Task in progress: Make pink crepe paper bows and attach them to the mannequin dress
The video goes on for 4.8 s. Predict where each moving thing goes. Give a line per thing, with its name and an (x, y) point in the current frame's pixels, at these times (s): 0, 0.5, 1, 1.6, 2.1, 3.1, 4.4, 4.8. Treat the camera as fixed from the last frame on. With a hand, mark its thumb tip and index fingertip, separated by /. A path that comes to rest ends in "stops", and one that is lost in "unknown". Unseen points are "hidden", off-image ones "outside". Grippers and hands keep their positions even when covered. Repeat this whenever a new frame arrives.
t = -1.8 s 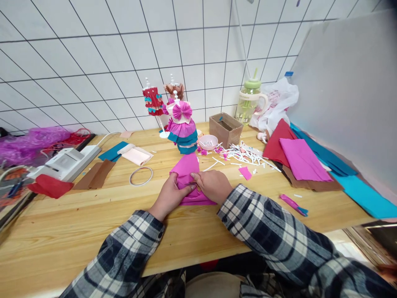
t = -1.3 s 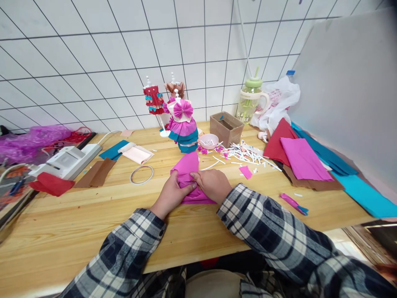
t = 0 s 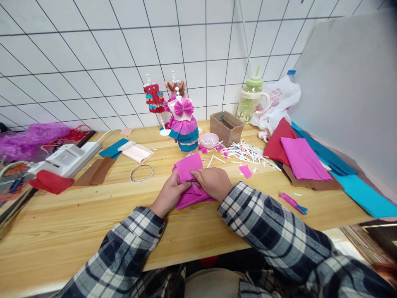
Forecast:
large pink crepe paper sheet: (191, 182) (191, 185) (192, 185) (191, 185) (191, 186) (164, 166) (137, 164) (137, 164)
pink crepe paper piece: hidden hidden hidden hidden hidden (187, 181) (179, 185) (185, 186)
small black thread snips: hidden hidden hidden hidden hidden (201, 177) (219, 152) (201, 182)
left hand: (194, 182)/(191, 164) (195, 185)/(195, 168) (197, 186)/(195, 168) (198, 186)/(197, 169) (197, 188)/(199, 170) (158, 176)/(161, 170) (176, 179)/(168, 185) (177, 177)/(171, 175)
right hand: (192, 173)/(199, 181) (191, 175)/(198, 182) (191, 175)/(197, 182) (190, 176)/(197, 182) (190, 176)/(197, 182) (199, 182)/(194, 172) (213, 153)/(208, 158) (197, 188)/(193, 186)

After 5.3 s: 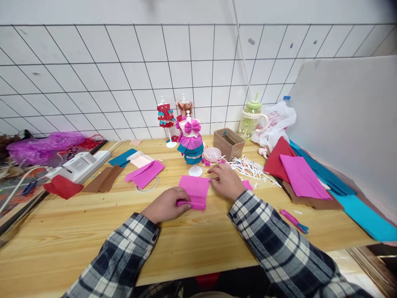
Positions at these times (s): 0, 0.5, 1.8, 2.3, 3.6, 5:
left hand: (192, 206)/(190, 207) (188, 202)/(191, 187) (194, 208)/(200, 203) (194, 202)/(199, 197) (192, 196)/(193, 197) (193, 195)/(194, 197)
right hand: (210, 182)/(208, 177) (198, 196)/(196, 194) (211, 194)/(211, 193) (203, 203)/(200, 196) (205, 191)/(200, 188) (203, 197)/(203, 194)

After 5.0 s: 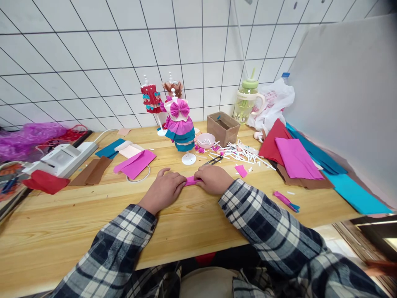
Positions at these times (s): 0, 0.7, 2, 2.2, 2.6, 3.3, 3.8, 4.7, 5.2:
pink crepe paper piece: (190, 180) (186, 186) (184, 171) (184, 170) (186, 177) (179, 176) (171, 183) stops
small black thread snips: (214, 161) (214, 161) (209, 169) (209, 152) (204, 163) (199, 167) (186, 174) stops
left hand: (185, 183)/(187, 185) (190, 186)/(189, 176) (180, 176)/(180, 182) (181, 176)/(180, 181) (184, 179)/(184, 184) (184, 179)/(185, 182) (181, 174)/(184, 177) (183, 177)/(185, 181) (180, 175)/(183, 179)
right hand: (196, 185)/(196, 182) (194, 181)/(194, 181) (210, 171)/(212, 169) (206, 156)/(206, 158) (192, 169)/(194, 169) (188, 171)/(187, 167) (187, 177)/(190, 182) (186, 178)/(188, 184) (187, 177)/(190, 187)

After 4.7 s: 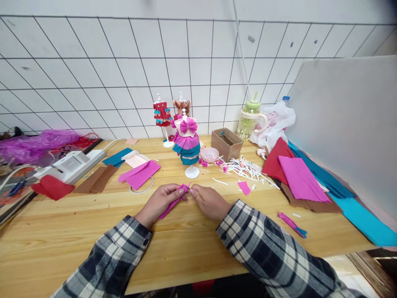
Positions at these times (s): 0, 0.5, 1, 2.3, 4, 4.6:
pink crepe paper piece: (174, 200) (173, 199) (175, 202) (175, 202) (182, 179) (188, 182)
left hand: (187, 190)/(189, 195) (184, 188)/(187, 192) (187, 193)/(187, 201) (188, 192)/(188, 196) (182, 185)/(180, 192) (186, 188)/(186, 193)

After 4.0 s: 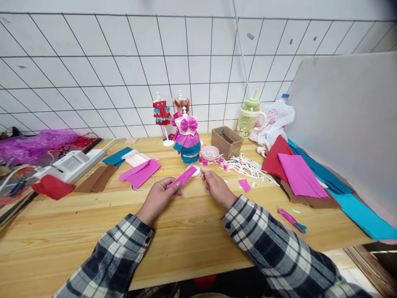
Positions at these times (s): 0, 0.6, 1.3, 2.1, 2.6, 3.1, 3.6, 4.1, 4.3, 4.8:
pink crepe paper piece: (183, 177) (189, 181) (191, 179) (192, 183) (198, 189) (198, 189) (192, 190) (203, 188) (194, 201) (201, 201)
small black thread snips: hidden (191, 189) (191, 188) (190, 190) (197, 196) (213, 174) (223, 175) stops
left hand: (183, 183)/(181, 191) (187, 186)/(187, 192) (187, 186)/(187, 190) (189, 189)/(188, 197) (184, 186)/(181, 182) (162, 185)/(163, 167) (190, 193)/(188, 185) (184, 193)/(184, 194) (189, 201)/(193, 199) (200, 227)/(202, 227)

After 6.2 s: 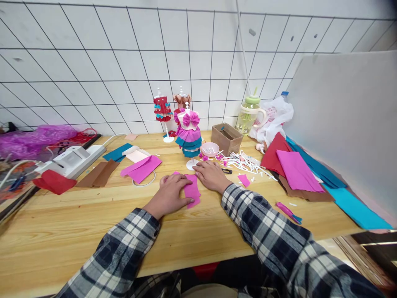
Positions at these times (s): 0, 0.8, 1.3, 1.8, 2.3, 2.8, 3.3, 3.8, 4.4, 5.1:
pink crepe paper piece: (192, 190) (194, 192) (195, 179) (197, 183) (197, 182) (198, 185) (193, 183) (177, 187) (182, 190) (185, 192)
small black thread snips: (226, 171) (226, 171) (226, 171) (226, 171) (222, 167) (210, 166) (206, 176) (204, 182) (206, 191) (204, 190)
left hand: (194, 200)/(193, 183) (193, 210)/(196, 190) (190, 202)/(195, 198) (192, 196)/(196, 193) (197, 205)/(197, 191) (191, 177)/(196, 189) (199, 184)/(198, 181) (187, 182)/(189, 183) (196, 186)/(198, 188) (197, 190)/(200, 190)
right hand: (196, 173)/(192, 168) (198, 175)/(195, 173) (216, 170)/(208, 167) (212, 185)/(204, 185) (227, 167)/(227, 168) (209, 173)/(205, 169) (199, 183)/(201, 185) (206, 179)/(207, 191) (205, 181)/(211, 196) (202, 182)/(209, 193)

